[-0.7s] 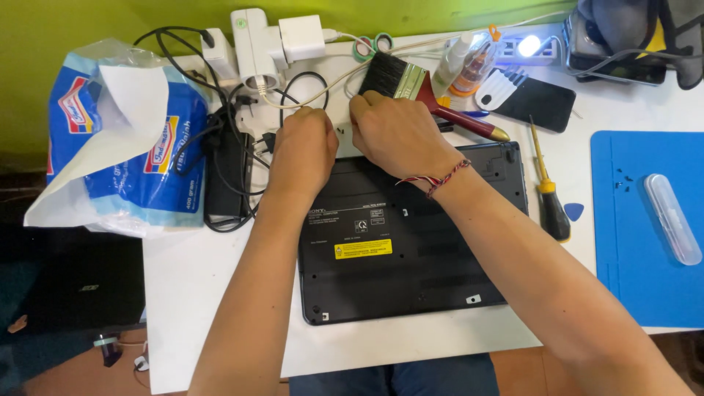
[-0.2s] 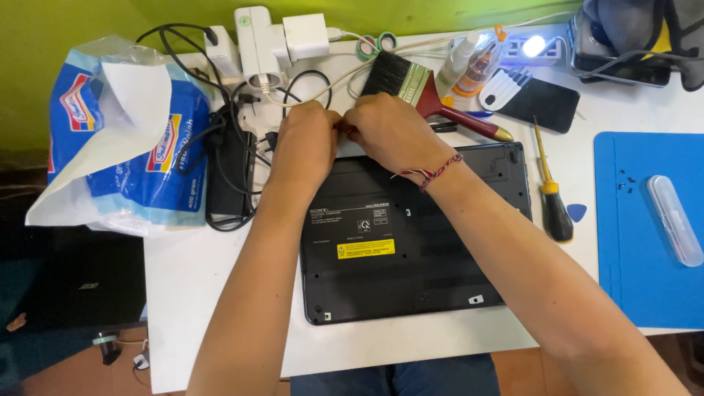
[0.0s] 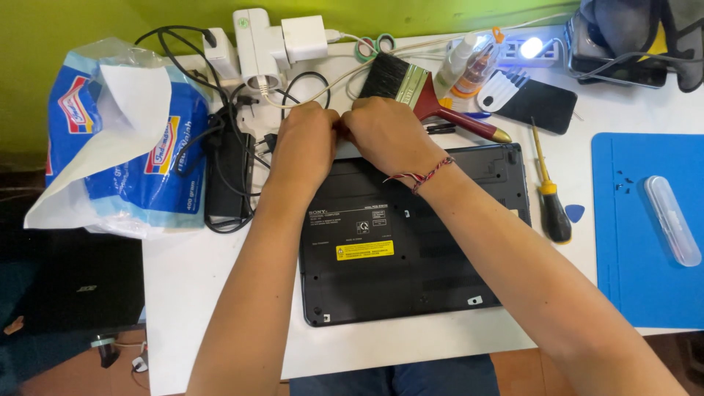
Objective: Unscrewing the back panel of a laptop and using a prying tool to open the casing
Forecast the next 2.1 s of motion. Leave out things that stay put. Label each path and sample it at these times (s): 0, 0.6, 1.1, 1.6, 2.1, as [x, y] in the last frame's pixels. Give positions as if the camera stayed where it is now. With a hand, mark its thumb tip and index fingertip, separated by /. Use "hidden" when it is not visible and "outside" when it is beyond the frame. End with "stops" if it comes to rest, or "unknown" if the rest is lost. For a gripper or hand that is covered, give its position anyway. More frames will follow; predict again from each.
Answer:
small black screw: [343, 133] [344, 133] [396, 133] [464, 133] [655, 182]
left hand: [323, 134]/[337, 133] [323, 134]/[328, 136] [318, 126]/[319, 128] [429, 142]/[428, 140] [616, 181]/[621, 185]
right hand: [361, 128]/[361, 132] [364, 126]/[363, 128] [356, 125]/[350, 123] [467, 137]/[467, 130] [662, 187]/[657, 187]

